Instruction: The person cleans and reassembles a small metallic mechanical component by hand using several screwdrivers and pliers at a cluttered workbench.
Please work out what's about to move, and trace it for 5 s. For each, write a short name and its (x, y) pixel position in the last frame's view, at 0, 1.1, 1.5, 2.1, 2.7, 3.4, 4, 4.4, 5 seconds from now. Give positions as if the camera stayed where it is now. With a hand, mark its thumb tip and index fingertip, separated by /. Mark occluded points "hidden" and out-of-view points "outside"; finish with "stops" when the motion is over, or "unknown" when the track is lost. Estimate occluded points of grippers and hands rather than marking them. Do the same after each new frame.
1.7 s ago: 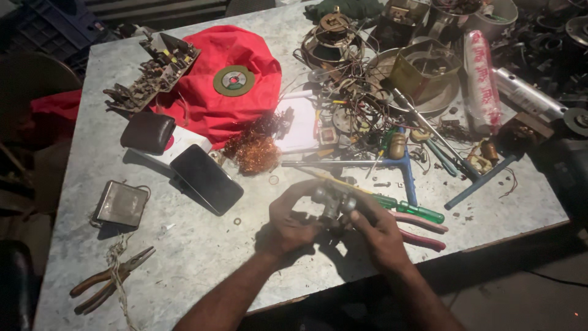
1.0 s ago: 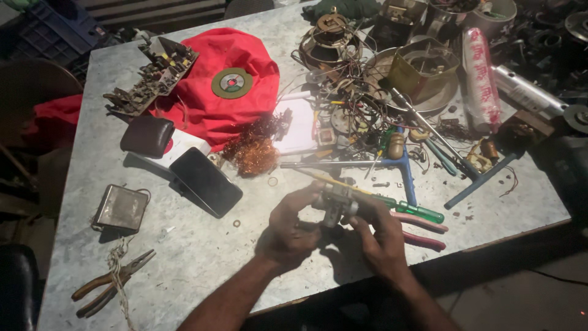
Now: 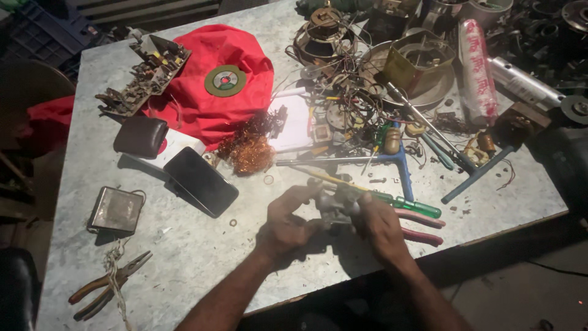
small gray metal carburetor body: (336, 204) (339, 206) (335, 204) (330, 205) (331, 206) (329, 215) (319, 205) (304, 196) (302, 206)
left hand: (327, 223)/(322, 185) (320, 225)/(322, 195) (322, 223)/(322, 193) (315, 209)/(317, 202) (312, 202)/(321, 193) (333, 228)/(333, 205) (320, 207)/(325, 195) (297, 194)/(306, 185) (319, 222)/(311, 199)
right hand: (368, 196)/(355, 219) (365, 204)/(353, 211) (361, 213)/(354, 193) (357, 209)/(346, 208) (354, 207)/(338, 206) (349, 214)/(341, 201) (333, 219)/(319, 212) (369, 220)/(370, 206) (377, 222)/(384, 209)

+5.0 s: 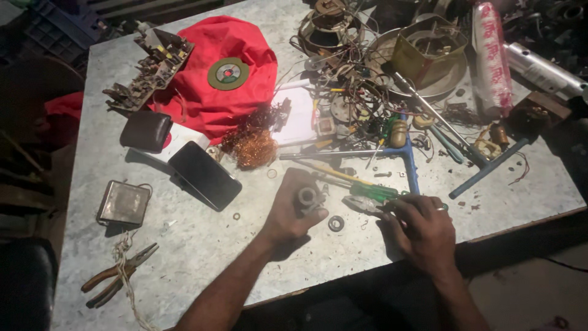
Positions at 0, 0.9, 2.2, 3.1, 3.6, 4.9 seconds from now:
small gray metal carburetor body: (309, 199) (302, 201) (314, 214) (318, 203) (314, 201) (319, 212)
left hand: (325, 215)/(318, 191) (293, 177)/(307, 180) (326, 227)/(321, 208) (325, 219)/(324, 192) (331, 221)/(321, 193) (326, 226)/(333, 195)

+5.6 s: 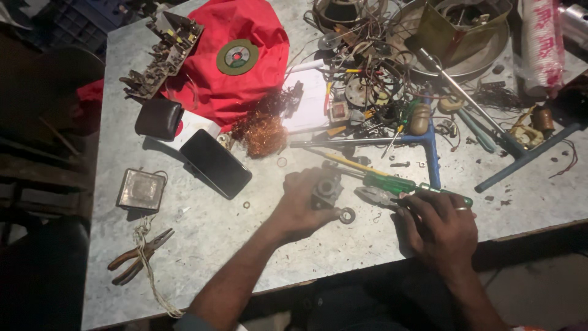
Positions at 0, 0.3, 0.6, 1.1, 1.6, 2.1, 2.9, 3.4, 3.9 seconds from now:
small gray metal carburetor body: (326, 189) (326, 191) (332, 196) (332, 196) (332, 196) (331, 195) (324, 193) (326, 195) (338, 202)
green-handled screwdriver with steel shaft: (379, 181) (379, 181) (379, 181) (384, 176) (283, 155) (299, 161) (301, 168) (303, 172) (315, 195)
left hand: (338, 217)/(332, 179) (342, 220)/(333, 172) (293, 171)/(299, 154) (334, 188)/(335, 160) (304, 172)/(308, 154) (314, 180)/(313, 170) (315, 183)/(312, 163) (326, 194)/(329, 186) (319, 212)/(340, 195)
right hand: (404, 210)/(408, 197) (403, 212)/(408, 200) (415, 204)/(418, 185) (400, 182)/(403, 162) (354, 186)/(360, 157) (334, 210)/(334, 171) (332, 211)/(330, 179) (333, 209)/(331, 179) (340, 208)/(334, 181)

